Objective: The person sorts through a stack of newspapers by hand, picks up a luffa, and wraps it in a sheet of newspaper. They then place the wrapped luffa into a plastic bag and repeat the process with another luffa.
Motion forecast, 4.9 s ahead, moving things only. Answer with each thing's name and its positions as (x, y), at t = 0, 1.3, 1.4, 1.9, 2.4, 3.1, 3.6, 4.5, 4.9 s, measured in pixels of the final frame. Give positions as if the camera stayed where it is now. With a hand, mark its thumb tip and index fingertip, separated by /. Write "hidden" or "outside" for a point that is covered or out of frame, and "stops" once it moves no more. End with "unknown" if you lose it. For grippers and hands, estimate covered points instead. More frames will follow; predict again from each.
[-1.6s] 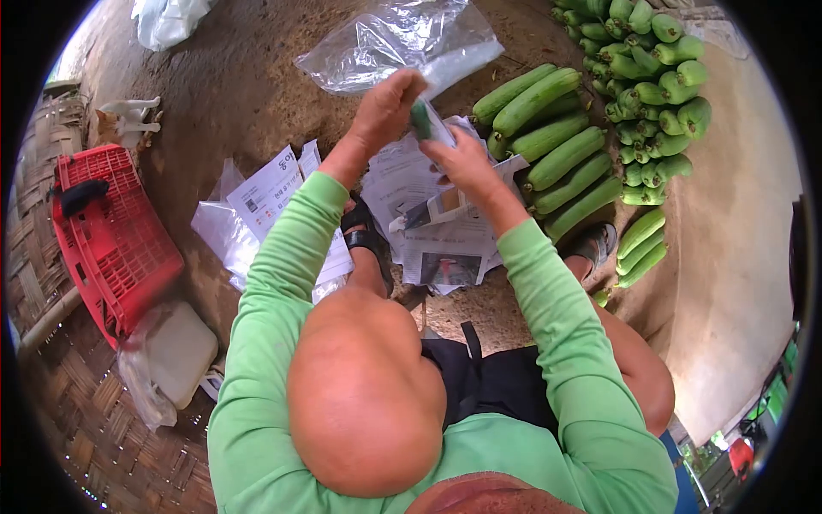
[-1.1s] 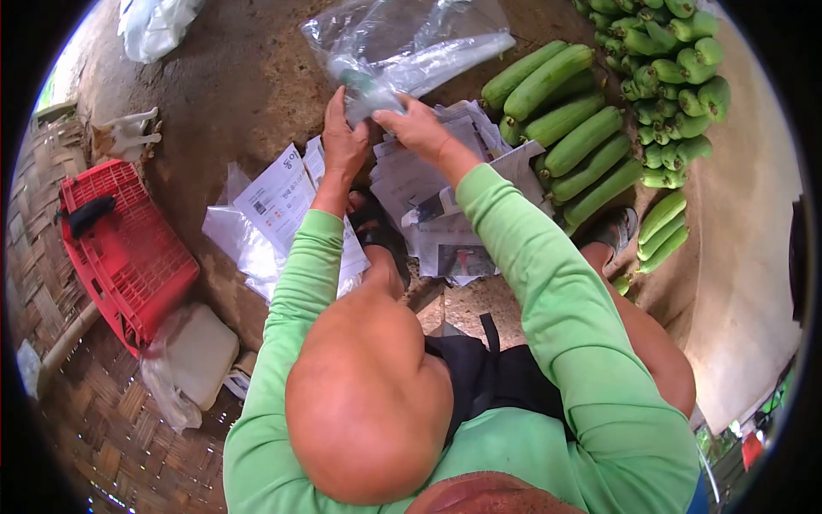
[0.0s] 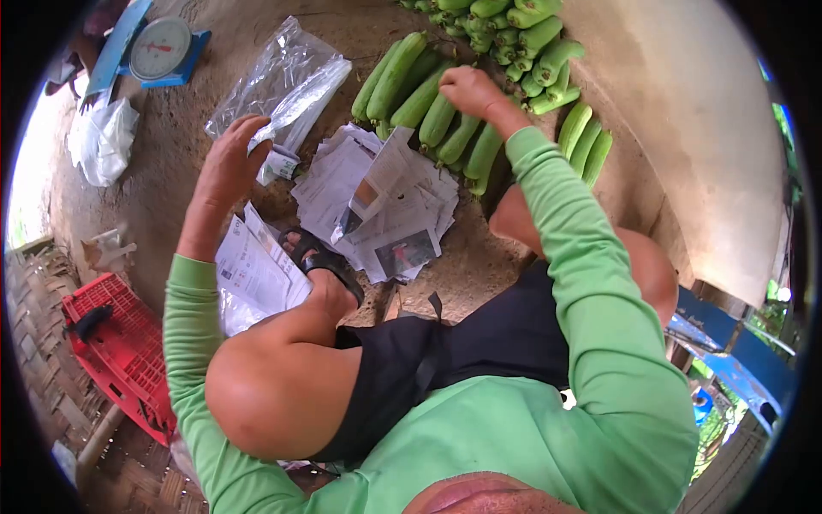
green luffa: (439, 116) (448, 104) (449, 103) (377, 119) (332, 150) (321, 155) (421, 150) (291, 128) (305, 160)
printed newspaper sheet: (372, 185) (372, 185) (372, 185) (372, 185) (374, 183) (369, 177) (404, 126) (361, 146) (360, 171)
left hand: (265, 143)/(264, 119) (361, 250)/(365, 214) (361, 249)/(363, 209) (389, 160)/(369, 129) (356, 192)/(337, 176) (339, 196)/(322, 181) (402, 226)/(394, 179) (327, 174)/(313, 162) (327, 208)/(310, 190)
right hand: (443, 89)/(440, 88) (433, 110)/(479, 90) (441, 103)/(474, 96) (398, 133)/(380, 130) (405, 181)/(417, 157) (403, 166)/(402, 162) (440, 96)/(417, 89) (398, 160)/(393, 152) (404, 180)/(407, 174)

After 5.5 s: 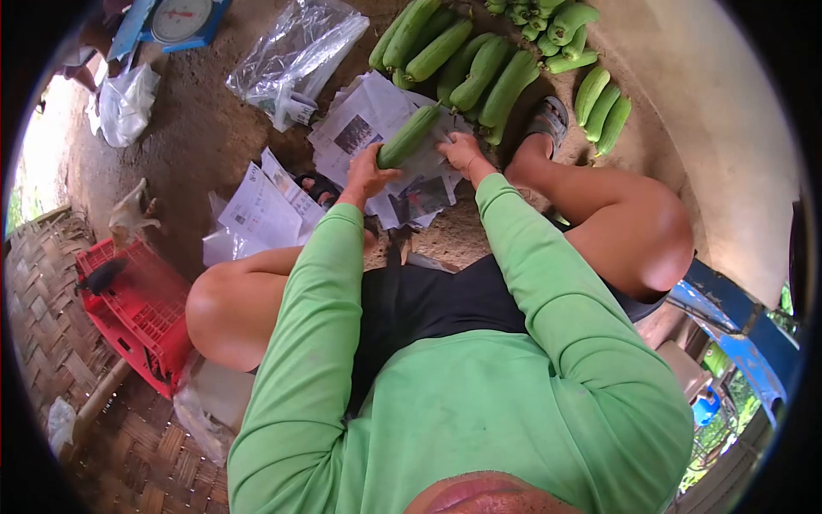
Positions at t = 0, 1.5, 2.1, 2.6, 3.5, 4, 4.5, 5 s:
green luffa: (407, 137) (375, 143) (377, 129) (379, 135) (368, 76) (284, 189) (269, 110) (339, 6)
printed newspaper sheet: (375, 126) (366, 137) (363, 123) (388, 136) (373, 79) (339, 155) (281, 105) (329, 6)
left hand: (397, 172)/(382, 145) (363, 163)/(357, 163) (387, 159)/(372, 128) (401, 149)/(388, 100) (379, 123)/(381, 36) (358, 175)/(368, 119) (348, 123)/(350, 52) outside
right hand: (437, 146)/(439, 142) (406, 107)/(402, 101) (384, 144)/(381, 139) (409, 137)/(394, 118) (431, 56)/(409, 34) (454, 142)/(403, 91) (448, 99)/(394, 24) (410, 5)/outside

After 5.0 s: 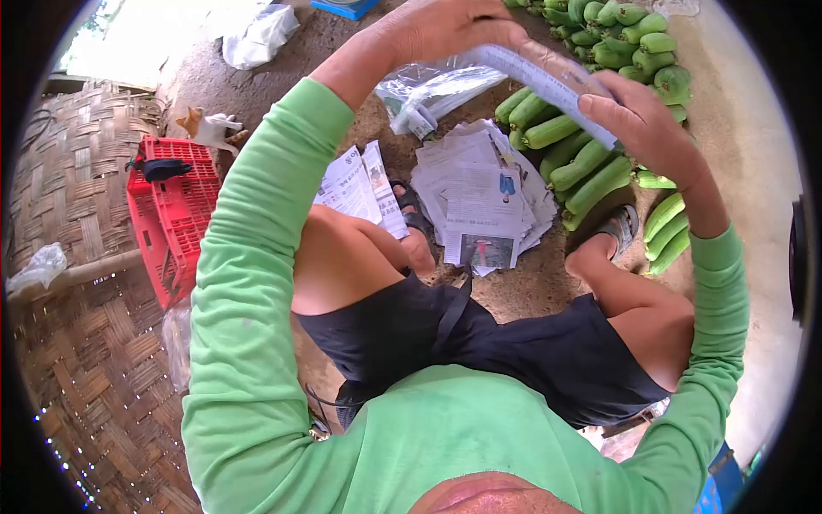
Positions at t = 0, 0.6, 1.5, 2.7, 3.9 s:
clear plastic bag: (437, 90) (432, 60) (425, 53) (544, 77) (544, 77)
green luffa: (546, 84) (460, 84) (438, 87) (464, 111) hidden
printed newspaper sheet: (546, 84) (460, 84) (438, 87) (464, 111) hidden
left hand: (508, 40)/(508, 16) (424, 104)/(413, 93) (425, 100)/(425, 94) (479, 74)/(482, 55) (519, 153)/(519, 124)
right hand: (584, 105)/(585, 96) (479, 129)/(489, 140) (449, 118)/(458, 111) (582, 136)/(579, 135) (575, 147)/(596, 151)

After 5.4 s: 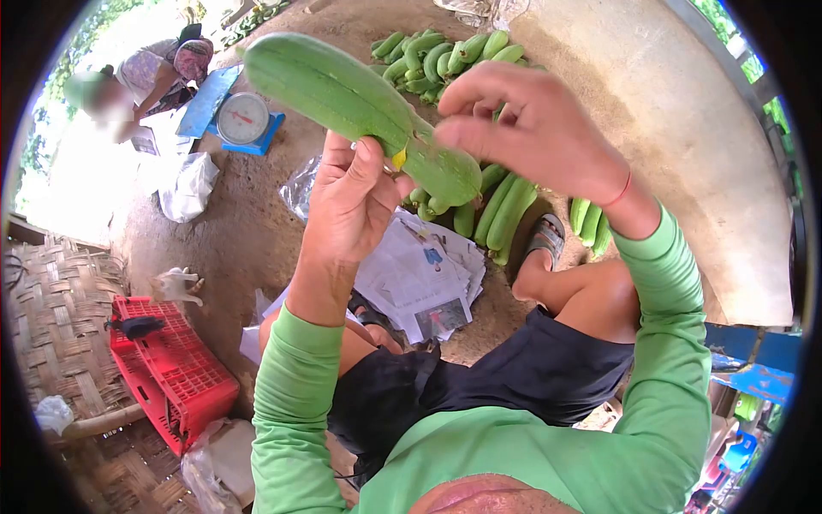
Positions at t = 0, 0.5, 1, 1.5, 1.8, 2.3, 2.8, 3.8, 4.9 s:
green luffa with a blemish: (366, 116) (356, 113) (317, 144) (350, 149) (346, 165) (331, 179) (343, 189) (418, 248) (439, 270)
newspaper sheet with color photos: (424, 280) (424, 280) (424, 280) (424, 280) (424, 280) (423, 280) (420, 278) (430, 289) (431, 262)
left hand: (361, 138)/(379, 104) (348, 146)/(371, 98) (266, 159)/(334, 107) (305, 152)/(368, 119) (304, 157)/(361, 135) (298, 175)/(348, 158) (311, 182)/(360, 158) (416, 275)/(407, 252) (429, 290)/(424, 268)
right hand: (446, 142)/(450, 103) (467, 119)/(469, 104) (614, 102)/(610, 91) (501, 142)/(505, 140) (432, 223)/(433, 225) (438, 308)/(424, 294) (438, 313)/(422, 295) (463, 280)/(463, 279) (464, 275)/(468, 273)

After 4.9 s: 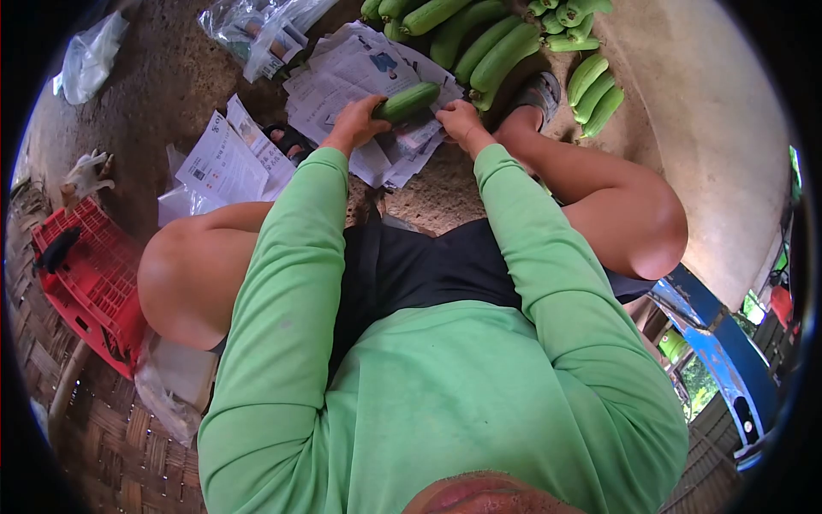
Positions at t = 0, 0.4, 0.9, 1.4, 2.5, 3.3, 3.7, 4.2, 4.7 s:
clear plastic bag: (263, 23) (263, 23) (263, 23) (263, 23) (263, 23) (263, 23) outside outside outside
green luffa with a blemish: (403, 103) (389, 105) (378, 95) (369, 96) (358, 100) (370, 29) (347, 30) (312, 20) (301, 27)
newspaper sheet with color photos: (392, 93) (379, 82) (374, 84) (326, 73) hidden outside outside outside outside
left hand: (387, 126)/(383, 98) (361, 81)/(366, 91) (361, 102)/(354, 96) (373, 106)/(369, 70) (358, 166)/(393, 113) (250, 43)/(248, 25) (280, 49)/(281, 33) (270, 15)/(280, 9) (272, 36)/(279, 21)
right hand: (435, 113)/(438, 112) (432, 88)/(433, 87) (393, 89)/(397, 69) (383, 100)/(373, 80) (460, 71)/(400, 24) (389, 53)/(405, 62) (362, 52)/(375, 58) (312, 36)/(326, 27) (316, 47)/(312, 42)

